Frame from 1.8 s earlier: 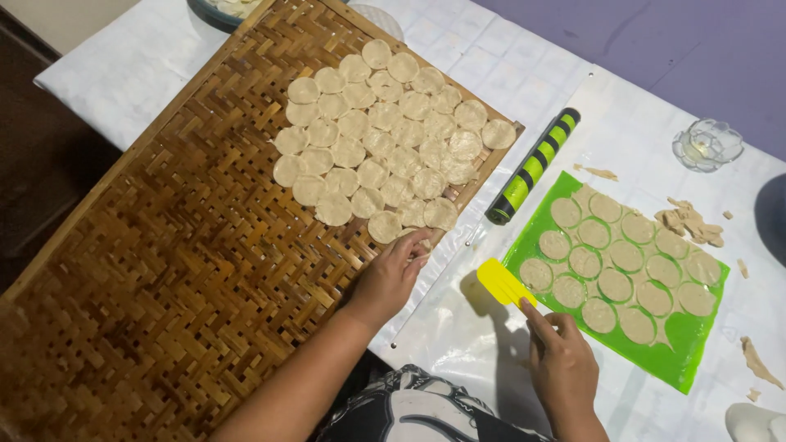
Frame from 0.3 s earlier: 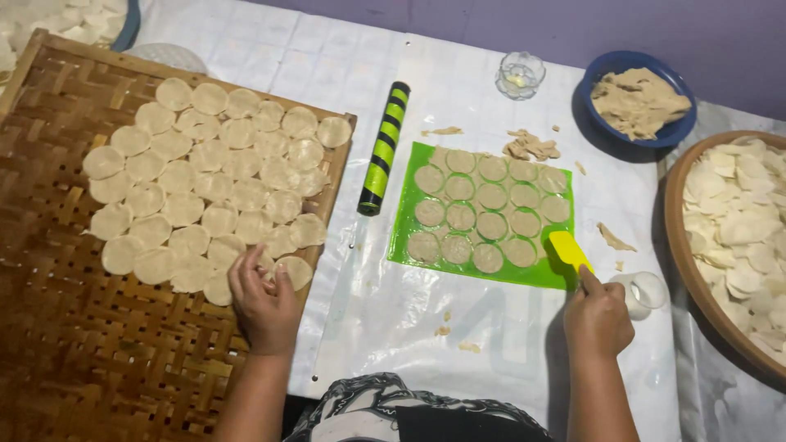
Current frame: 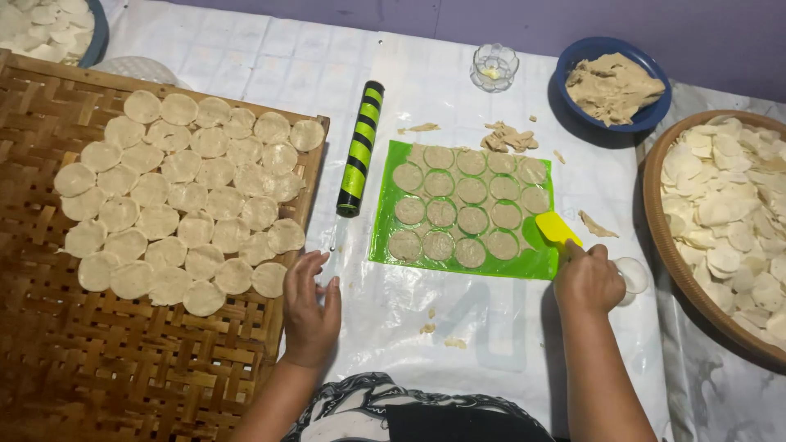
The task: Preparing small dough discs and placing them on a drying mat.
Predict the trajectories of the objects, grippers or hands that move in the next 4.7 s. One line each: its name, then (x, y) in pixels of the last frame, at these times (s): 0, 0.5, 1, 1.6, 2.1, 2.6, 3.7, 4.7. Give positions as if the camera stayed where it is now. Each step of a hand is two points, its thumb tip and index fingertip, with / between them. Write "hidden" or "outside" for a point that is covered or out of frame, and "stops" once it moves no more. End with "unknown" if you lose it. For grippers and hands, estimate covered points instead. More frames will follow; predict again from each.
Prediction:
yellow plastic spatula: (558, 231) (559, 210) (409, 260) (352, 268) (352, 266) (398, 255) (546, 193) (408, 242)
round dough disc: (534, 199) (542, 192) (372, 261) (196, 303) (148, 315) (132, 304) stops
round dough disc: (531, 171) (531, 171) (531, 171) (531, 171) (531, 171) (531, 171) (531, 171) (377, 240)
left hand: (335, 280)/(329, 256) (365, 278)/(362, 253) (343, 244)/(375, 252) (194, 301)/(192, 293) (145, 318)/(149, 307) (138, 310)/(102, 298) (340, 286)/(339, 262) (324, 229)/(364, 239)
right hand: (572, 262)/(566, 246) (573, 249)/(570, 229) (455, 289)/(432, 270) (396, 292)/(378, 277) (400, 293)/(379, 277) (437, 291)/(423, 272) (557, 212)/(556, 212) (474, 309)/(454, 292)

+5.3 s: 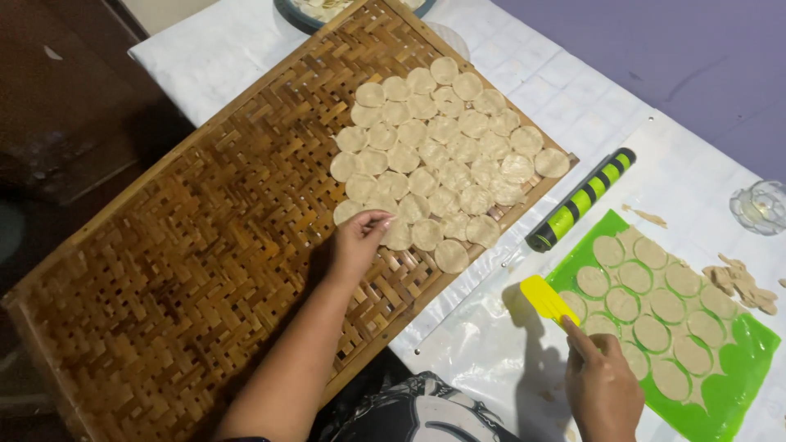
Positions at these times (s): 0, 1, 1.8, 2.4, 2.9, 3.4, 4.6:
yellow plastic spatula: hidden (565, 322) (686, 412) (711, 382) (744, 368) (752, 346) (754, 385)
round dough disc: (392, 230) (327, 188) stops
small dough scrap: hidden hidden (680, 385) (697, 361) (728, 346) (751, 325) hidden
left hand: (379, 220)/(383, 220) (312, 190)/(302, 162) (516, 316)/(535, 302) (507, 326)/(526, 306) stops

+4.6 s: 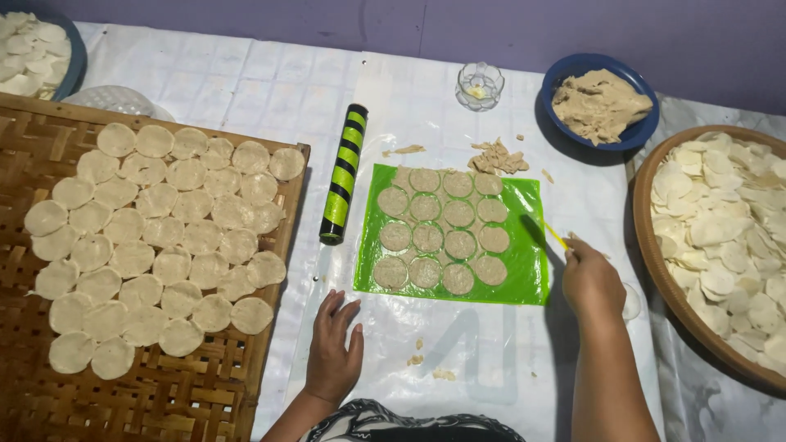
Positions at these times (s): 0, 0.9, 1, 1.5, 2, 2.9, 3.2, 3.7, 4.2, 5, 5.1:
yellow plastic spatula: (551, 231) (515, 282) (519, 279) (418, 320) (373, 309) (395, 312) (394, 316) (528, 284) (517, 261) (355, 306) (337, 307)
round dough disc: (490, 269) (495, 265) (504, 259) (385, 314) (231, 308) (49, 284) (52, 280) (14, 291) stops
round dough disc: (494, 238) (494, 238) (494, 238) (494, 238) (494, 238) (494, 238) (494, 238) (494, 238) (497, 244) (315, 313) (287, 314)
left hand: (359, 331)/(358, 306) (351, 329)/(349, 306) (349, 326)/(346, 301) (364, 306)/(384, 310) (220, 317)/(221, 305) (21, 288)/(29, 283) (20, 283)/(13, 284) (150, 284)/(128, 265) (302, 309)/(294, 279) (317, 305)/(319, 297) (287, 307)/(286, 300)
right hand: (574, 256)/(569, 247) (537, 318)/(537, 305) (539, 316)/(539, 301) (457, 347)/(448, 326) (413, 333)/(403, 313) (437, 333)/(428, 317) (434, 342)/(429, 322) (548, 311)/(545, 303) (538, 290)/(536, 277) (404, 328)/(385, 311) (386, 327)/(371, 310)

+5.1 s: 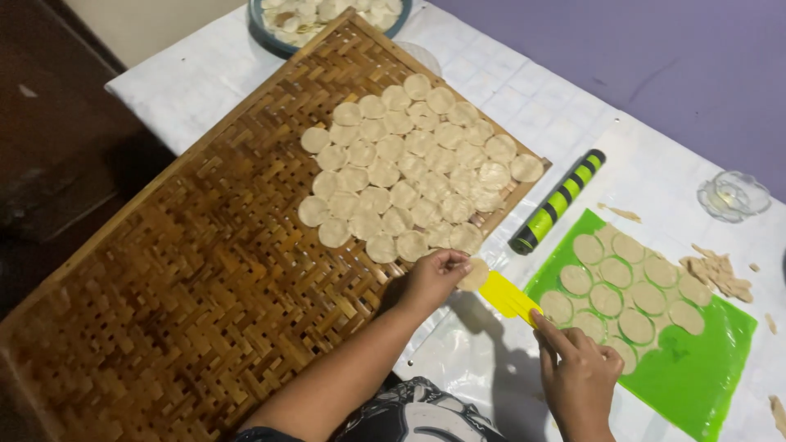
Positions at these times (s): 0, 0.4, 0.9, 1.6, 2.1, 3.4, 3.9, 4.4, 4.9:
yellow plastic spatula: (506, 296) (512, 301) (515, 310) (691, 376) (695, 351) (494, 290) (498, 292) (511, 298) (678, 337)
round dough disc: (473, 274) (327, 186) (308, 167) (315, 162) stops
round dough disc: (685, 317) (685, 317) (685, 317) (685, 317) (687, 321) (349, 227) (313, 193) (310, 191) (307, 185)
left hand: (465, 269)/(466, 263) (323, 184)/(325, 179) (301, 161)/(303, 160) (368, 179)/(365, 157) (506, 276)/(513, 253) (350, 224)/(350, 219) (304, 190)/(305, 187) (294, 201)/(288, 163) (348, 205)/(341, 170)
right hand: (541, 341)/(537, 319) (541, 343)/(540, 321) (548, 350)/(546, 332) (703, 414)/(704, 406) (711, 388)/(705, 374) (528, 324)/(521, 306) (530, 331)/(527, 311) (543, 338)/(540, 316) (691, 377)/(694, 366)

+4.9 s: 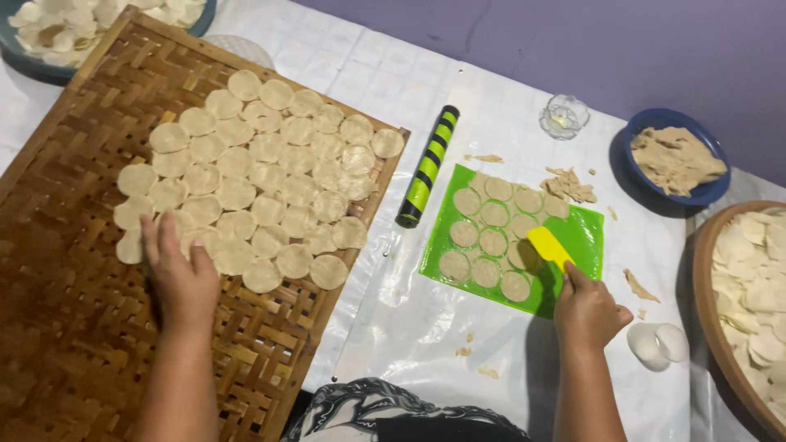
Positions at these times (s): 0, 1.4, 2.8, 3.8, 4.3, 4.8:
yellow plastic spatula: (549, 248) (441, 263) (421, 266) (565, 282) (558, 282) (550, 250)
round dough disc: (555, 206) (410, 255) (126, 206) (111, 186) stops
left hand: (198, 247)/(171, 214) (378, 245)/(401, 254) (103, 207)/(87, 179) (320, 247)/(311, 213) (401, 292)/(407, 264) (399, 295)/(398, 264)
right hand: (566, 277)/(567, 267) (479, 282)/(466, 267) (462, 284)/(452, 271) (581, 314)/(580, 304) (573, 311)/(575, 301) (565, 278)/(564, 271)

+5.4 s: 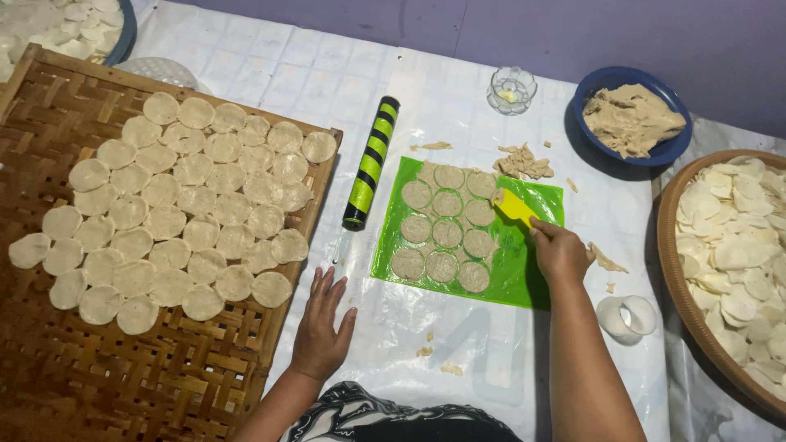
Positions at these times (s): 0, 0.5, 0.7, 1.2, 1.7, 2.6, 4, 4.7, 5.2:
yellow plastic spatula: (515, 207) (535, 185) (538, 221) (512, 266) (537, 239) (523, 277) (403, 293) (347, 293) (392, 248)
round dough disc: (473, 276) (473, 276) (473, 276) (473, 276) (473, 276) (473, 276) (377, 280) (191, 294) (350, 283)
small dough scrap: (496, 196) (518, 165) hidden hidden hidden hidden hidden hidden hidden
left hand: (353, 310)/(346, 280) (354, 308)/(347, 278) (354, 307)/(347, 276) (352, 309)/(347, 277) (352, 309)/(347, 279) (353, 307)/(348, 277) (351, 281)/(361, 281) (178, 299)/(182, 282) (331, 301)/(346, 295)
right hand: (535, 228)/(534, 223) (557, 206)/(559, 209) (570, 243)/(571, 241) (541, 289)/(546, 293) (551, 272)/(549, 273) (549, 302)/(555, 297) (440, 314)/(436, 299) (388, 308)/(383, 293) (425, 282)/(426, 267)

